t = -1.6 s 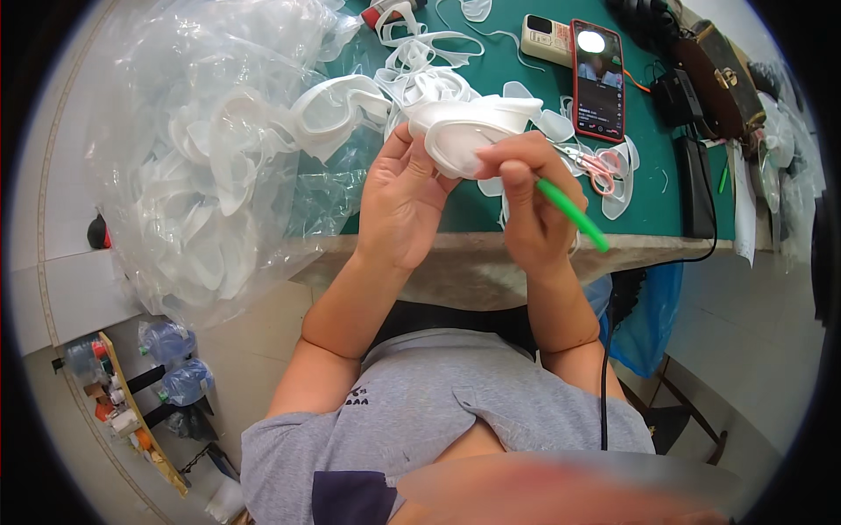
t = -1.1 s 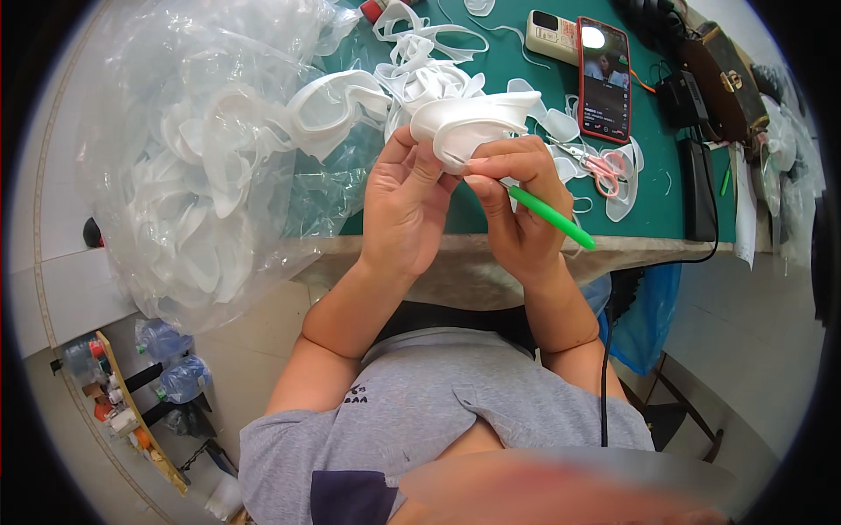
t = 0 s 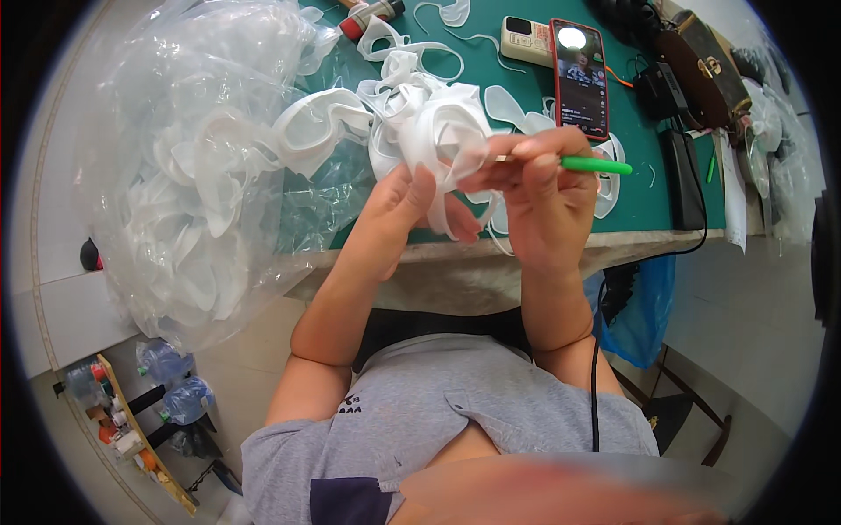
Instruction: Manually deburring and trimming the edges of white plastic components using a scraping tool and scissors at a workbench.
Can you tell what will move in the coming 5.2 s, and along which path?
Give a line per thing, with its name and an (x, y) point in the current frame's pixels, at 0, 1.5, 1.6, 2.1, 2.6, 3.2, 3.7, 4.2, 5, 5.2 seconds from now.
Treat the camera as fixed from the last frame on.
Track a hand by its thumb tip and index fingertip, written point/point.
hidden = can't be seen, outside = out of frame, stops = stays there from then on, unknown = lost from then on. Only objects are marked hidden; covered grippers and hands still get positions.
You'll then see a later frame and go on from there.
green-handled scraping tool: (576, 163) (484, 229) (478, 239) (529, 200) (527, 206) (539, 198) (533, 210) (544, 270) (543, 223) (543, 211)
white plastic goggle frame: (444, 147) (423, 181) (421, 185) (436, 174) (426, 169) (440, 167) (450, 167) (421, 163) (461, 189) (482, 193)
left hand: (410, 167)/(461, 168) (411, 171)/(429, 153) (415, 169)/(425, 147) (449, 177)/(423, 126) (443, 169)/(423, 123) (428, 171)/(435, 151) (416, 130)/(435, 121) (387, 129)/(395, 124) (395, 102)/(382, 83) (386, 36)/(341, 12)
right hand: (558, 159)/(529, 143) (451, 197)/(458, 185) (454, 207)/(462, 199) (470, 174)/(494, 170) (465, 182)/(502, 176) (488, 157)/(524, 164) (476, 165)/(509, 172) (469, 232)/(523, 250) (483, 187)/(520, 197) (496, 172)/(526, 181)

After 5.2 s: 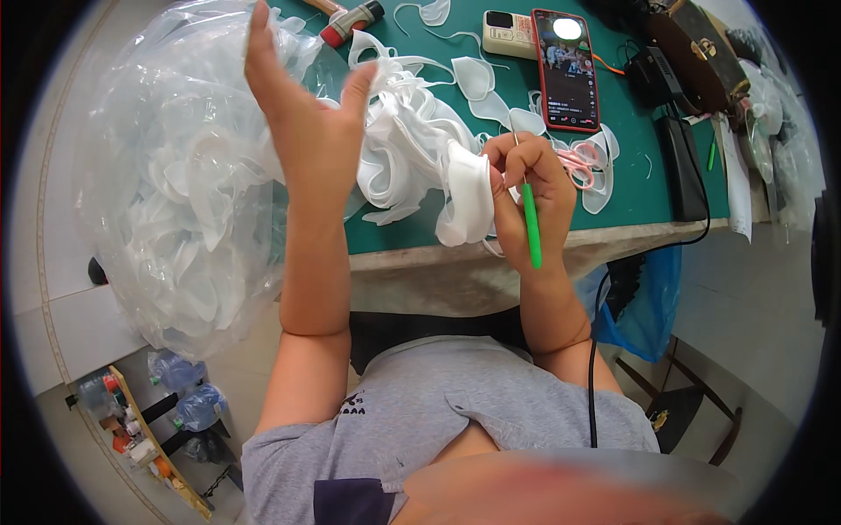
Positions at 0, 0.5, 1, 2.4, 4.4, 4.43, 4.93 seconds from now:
green-handled scraping tool: (530, 210) (542, 199) (509, 196) (557, 199) (618, 217) (618, 214) (604, 207)
white plastic goggle frame: (467, 194) (390, 177) (397, 187) (461, 195) (471, 170) (474, 168) (470, 158)
left hand: (356, 44)/(311, 24) (409, 182)/(394, 141) (418, 179)/(399, 146) (372, 145)/(418, 136) (344, 196)/(365, 163) (346, 190)/(369, 160) (350, 179)/(379, 155)
right hand: (481, 172)/(511, 180) (494, 167)/(481, 120) (437, 174)/(448, 156) (494, 164)/(531, 170) (605, 169)/(596, 165) (605, 167)/(598, 163) (587, 154)/(585, 160)

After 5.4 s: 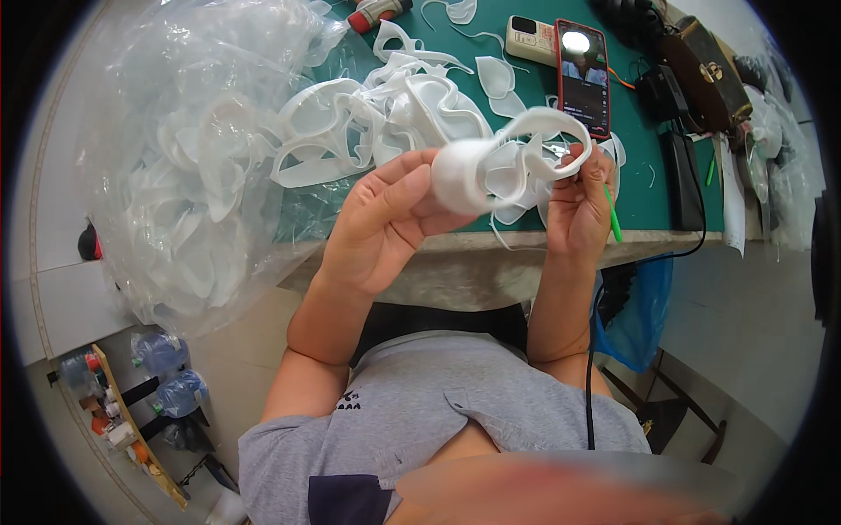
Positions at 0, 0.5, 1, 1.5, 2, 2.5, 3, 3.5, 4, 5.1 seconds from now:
green-handled scraping tool: (611, 206) (605, 240) (619, 230) (607, 233) (632, 238) (575, 217) (561, 152) (627, 85) (596, 206) (569, 185)
white plastic goggle frame: (506, 160) (515, 224) (519, 215) (497, 280) hidden hidden hidden hidden hidden hidden
pink-handled scissors: hidden (589, 163) (589, 163) (589, 163) (589, 163) (589, 163) (589, 163) (589, 163) (589, 163) (523, 162)
bunch of white plastic trimmings: (519, 190) (519, 190) (519, 190) (519, 190) (519, 190) (519, 190) (509, 120) (535, 126) (519, 135) hidden
left hand: (402, 169)/(444, 143) (486, 261)/(489, 237) (449, 234)/(454, 233) (458, 321)/(468, 306) (560, 334)/(577, 323) (520, 284)/(530, 269) (437, 163)/(448, 139) (460, 158)/(463, 139) (492, 137)/(505, 131) (483, 140)/(488, 129)
right hand: (598, 157)/(594, 162) (580, 183)/(596, 210) (611, 176)/(614, 202) (574, 184)/(591, 201) (604, 197)/(624, 216) (544, 198)/(570, 193) (526, 122)/(552, 127) (581, 50)/(610, 75) (588, 193)/(599, 187) (547, 166)/(559, 158)

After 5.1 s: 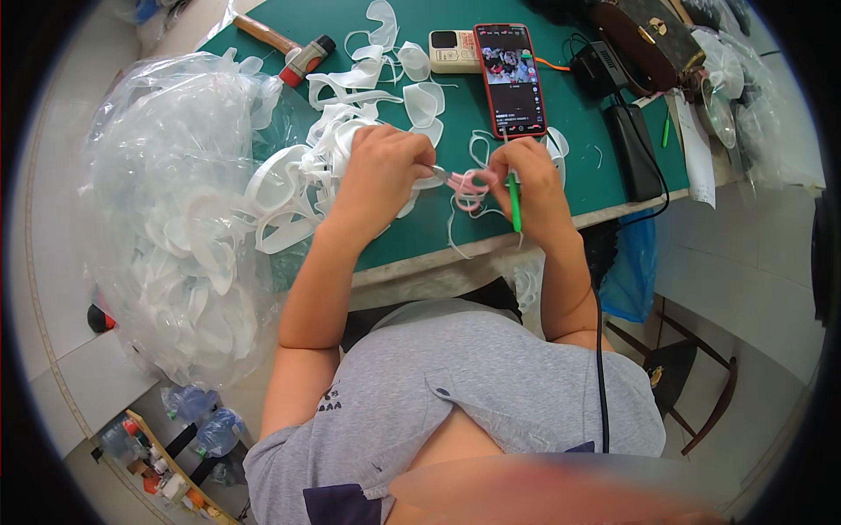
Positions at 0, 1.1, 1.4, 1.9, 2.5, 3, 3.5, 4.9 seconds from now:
green-handled scraping tool: (513, 192) (626, 183) (614, 175) (606, 169) (558, 174) (455, 193) (534, 215) (521, 120)
white plastic goggle frame: (352, 142) (352, 142) (352, 142) (352, 142) (352, 142) (380, 170) (449, 182) (400, 213)
white plastic goggle frame: (355, 205) (355, 205) (355, 205) (355, 205) (355, 205) (352, 207) (398, 193) (442, 175)
pink-handled scissors: (463, 185) (614, 147) (596, 145) (592, 132) (597, 149) stops
bunch of white plastic trimmings: hidden (462, 160) (464, 161) (458, 161) (307, 57) hidden hidden hidden
strip of white plastic flash: hidden hidden hidden hidden hidden hidden (379, 217) (416, 118)
left hand: (424, 170)/(426, 160) (552, 210)/(563, 175) (526, 203)/(539, 179) (463, 182)/(476, 166) (311, 77)/(307, 43) (279, 216)/(265, 197) (423, 259)/(427, 251) (398, 261)/(388, 200)
right hand: (490, 177)/(498, 170) (628, 142)/(628, 170) (609, 139)/(616, 162) (596, 129)/(604, 149) (525, 142)/(542, 156) (423, 171)/(441, 171) (491, 188)/(519, 194) (472, 81)/(497, 99)

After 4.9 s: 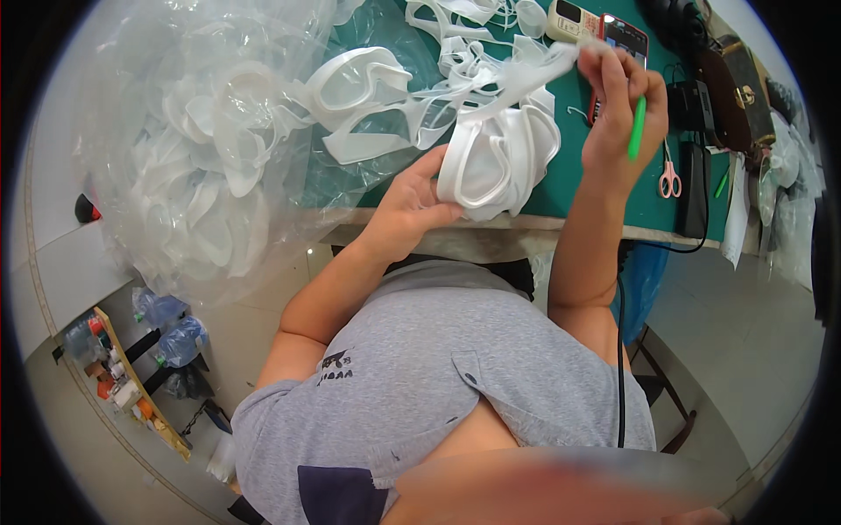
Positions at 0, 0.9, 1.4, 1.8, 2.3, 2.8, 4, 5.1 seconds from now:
green-handled scraping tool: (639, 121) (534, 189) (593, 183) (606, 120) (592, 135) (503, 161) (517, 150) (573, 122)
white plastic goggle frame: (480, 160) (455, 147) (469, 156) (477, 184) (478, 173) (455, 158) (418, 144) (317, 147)
white plastic goggle frame: (536, 138) (536, 138) (536, 138) hidden hidden hidden (482, 176) (508, 136)
left hand: (462, 211)/(466, 143) (431, 173)/(433, 153) (428, 184)/(426, 164) (426, 182)/(462, 192) (457, 130)/(476, 156) (436, 141)/(468, 143) (370, 117)/(391, 109) (304, 137)/(326, 96)
right hand: (607, 63)/(622, 91) (489, 184)/(486, 173) (558, 137)/(558, 128) (595, 116)/(572, 100) (586, 148)/(567, 143) (487, 134)/(487, 108) (482, 130)/(478, 108) (556, 91)/(555, 95)

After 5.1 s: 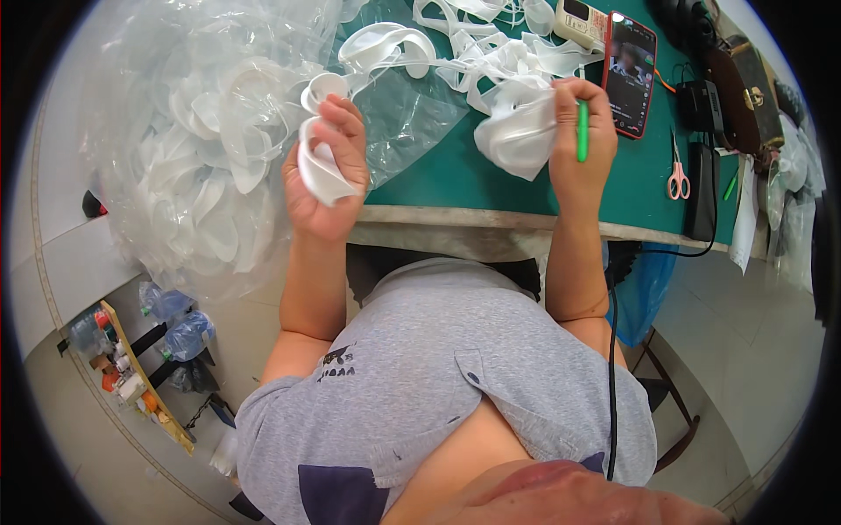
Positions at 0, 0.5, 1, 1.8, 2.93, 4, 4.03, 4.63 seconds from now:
green-handled scraping tool: (582, 121) (554, 159) (587, 176) (659, 199) (548, 166) (657, 87) (606, 69) (571, 188)
white plastic goggle frame: (323, 142) (461, 140) (475, 168) hidden hidden hidden hidden hidden
white plastic goggle frame: (516, 134) hidden hidden (514, 141) (485, 130) (479, 128) (478, 127) (474, 137)
left hand: (311, 131)/(333, 91) (475, 189)/(449, 93) (407, 121)/(476, 102) (550, 305)/(571, 282) (443, 132)/(452, 123) (430, 134)/(444, 120) (428, 134)/(443, 118) (451, 178)/(450, 128)
right hand: (565, 89)/(564, 93) (514, 134)/(511, 127) (567, 140)/(554, 138) (641, 169)/(630, 160) (537, 126)/(542, 116) (689, 54)/(667, 31) (626, 34)/(616, 17) (521, 179)/(510, 171)

